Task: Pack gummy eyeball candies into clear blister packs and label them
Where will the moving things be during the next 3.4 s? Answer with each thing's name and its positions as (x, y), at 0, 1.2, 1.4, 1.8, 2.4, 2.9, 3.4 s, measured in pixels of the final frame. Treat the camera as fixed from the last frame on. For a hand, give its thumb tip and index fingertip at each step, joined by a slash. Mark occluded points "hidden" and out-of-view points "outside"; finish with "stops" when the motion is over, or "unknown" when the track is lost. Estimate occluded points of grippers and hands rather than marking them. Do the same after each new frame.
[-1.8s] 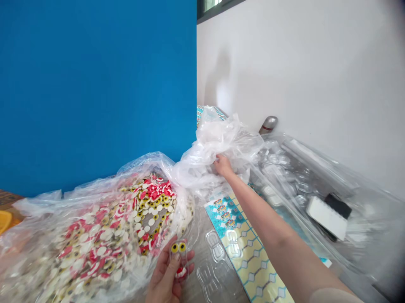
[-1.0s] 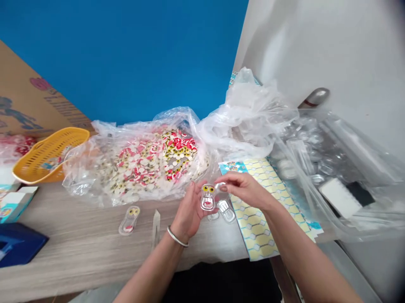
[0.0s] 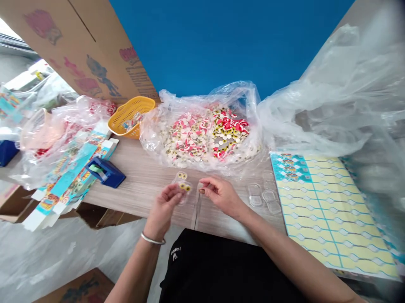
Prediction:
clear blister pack: (182, 191) (158, 178) stops
clear blister pack: hidden (226, 181) (218, 163) (213, 155) stops
yellow gummy eyes: hidden hidden hidden (221, 136) (213, 147) (213, 147) (216, 148)
left hand: (183, 193)/(179, 186) (230, 177)/(229, 171) (222, 155)/(219, 154) (216, 147)/(215, 148) (217, 145)/(218, 145) (214, 145)/(216, 145) (221, 144)/(219, 146)
right hand: (200, 190)/(197, 186) (232, 167)/(230, 172) (227, 139)/(223, 142) (222, 138)/(221, 139) (225, 140)/(219, 140) (222, 141)/(221, 142) (231, 136)/(227, 138)

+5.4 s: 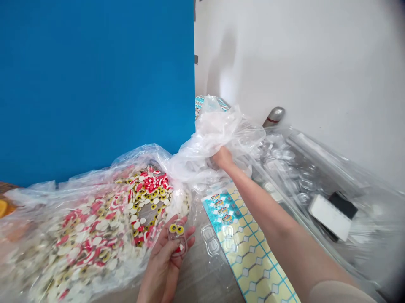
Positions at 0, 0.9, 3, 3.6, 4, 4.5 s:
clear blister pack: (178, 238) (190, 256) hidden outside stops
clear blister pack: hidden hidden (211, 278) (130, 272) (130, 256) (126, 257)
yellow gummy eyes: (177, 229) (185, 262) hidden outside stops
left hand: (184, 236)/(177, 218) (200, 287)/(187, 243) unknown
right hand: (213, 153)/(213, 153) (196, 259)/(196, 240) (222, 277)/(223, 284) (156, 216)/(153, 219) (152, 209)/(154, 208) (135, 242)/(131, 245)

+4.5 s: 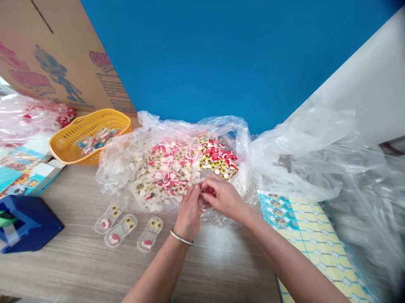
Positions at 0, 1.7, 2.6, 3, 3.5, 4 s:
clear blister pack: (202, 198) (206, 201) (216, 195) (216, 193) (243, 209) (243, 204)
yellow gummy eyes: hidden hidden (216, 188) (215, 185) (243, 198) (242, 196)
left hand: (203, 185)/(205, 185) (209, 193)/(209, 187) (212, 184)/(210, 181) (210, 181)/(214, 179) (243, 207)/(234, 186) (237, 201)/(235, 186)
right hand: (207, 191)/(204, 191) (212, 196)/(209, 198) (220, 154)/(218, 153) (219, 188)/(216, 190) (241, 221)/(236, 220) (291, 157)/(287, 150)

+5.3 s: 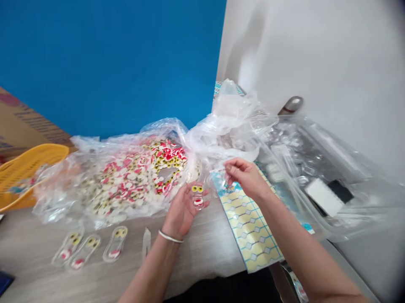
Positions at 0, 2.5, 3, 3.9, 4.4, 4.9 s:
clear blister pack: (197, 196) (45, 247) stops
clear blister pack: hidden (223, 187) (184, 210) (154, 193) stops
yellow gummy eyes: (197, 189) (52, 237) stops
red and white gummy mouth: (198, 203) (43, 254) stops
left hand: (189, 184)/(196, 184) (126, 230)/(122, 223) (183, 204)/(184, 197) (146, 183)/(154, 183) (152, 182)/(157, 184) (152, 185)/(156, 184)
right hand: (226, 167)/(225, 167) (221, 188)/(223, 188) (193, 205)/(191, 209) (155, 185)/(154, 187) (168, 168)/(168, 169) (157, 189)/(158, 193)

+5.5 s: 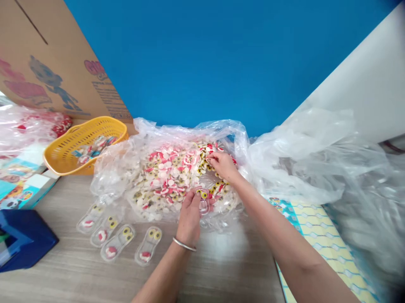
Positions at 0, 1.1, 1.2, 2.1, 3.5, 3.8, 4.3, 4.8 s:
clear blister pack: (202, 201) (235, 216) (236, 216) (245, 233) (243, 251) (244, 249) (253, 251) (251, 261)
yellow gummy eyes: (202, 194) (234, 208) (235, 207) (243, 221) (242, 241) (244, 239) (253, 241) (249, 249)
red and white gummy mouth: (209, 157) (243, 224) (244, 222) (254, 247) (247, 267) (248, 264) (262, 269) (256, 280)
clear blister lid: hidden hidden hidden (300, 239) hidden (276, 219) (259, 248) (251, 261)
left hand: (202, 191)/(201, 188) (244, 211)/(244, 205) (244, 210)/(244, 204) (269, 246)/(252, 218) (256, 258)/(250, 238) (255, 251)/(250, 236) (262, 251)/(264, 246) (271, 279)/(259, 252)
right hand: (210, 160)/(206, 161) (294, 175)/(285, 173) (294, 165)/(289, 162) (311, 244)/(303, 237) (274, 254)/(268, 252) (279, 223)/(277, 221) (277, 253)/(274, 256) (271, 272)/(267, 260)

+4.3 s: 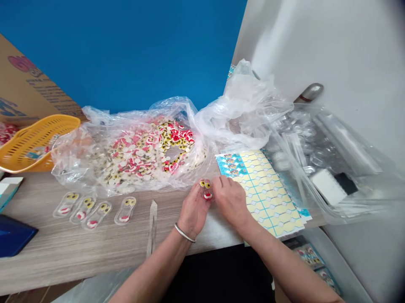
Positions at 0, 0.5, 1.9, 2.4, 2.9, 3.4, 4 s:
clear blister pack: (206, 190) (203, 196) (134, 204) (132, 207) stops
clear blister pack: hidden hidden (222, 195) (209, 189) (160, 171) (164, 168) (170, 170)
yellow gummy eyes: (205, 184) (202, 190) (135, 198) stops
red and white gummy mouth: (207, 195) (202, 203) hidden (131, 213) stops
clear blister lid: (211, 189) (203, 196) (134, 204) (132, 207) stops
left hand: (203, 183)/(206, 181) (205, 194)/(204, 186) (150, 216)/(145, 204) (216, 193)/(211, 182) (164, 162)/(163, 162) (156, 158)/(166, 159) (165, 162)/(169, 159)
right hand: (218, 184)/(217, 187) (211, 194)/(210, 189) (221, 194)/(221, 192) (217, 194)/(219, 200) (182, 146)/(180, 149) (167, 161)/(166, 163) (174, 167)/(169, 167)

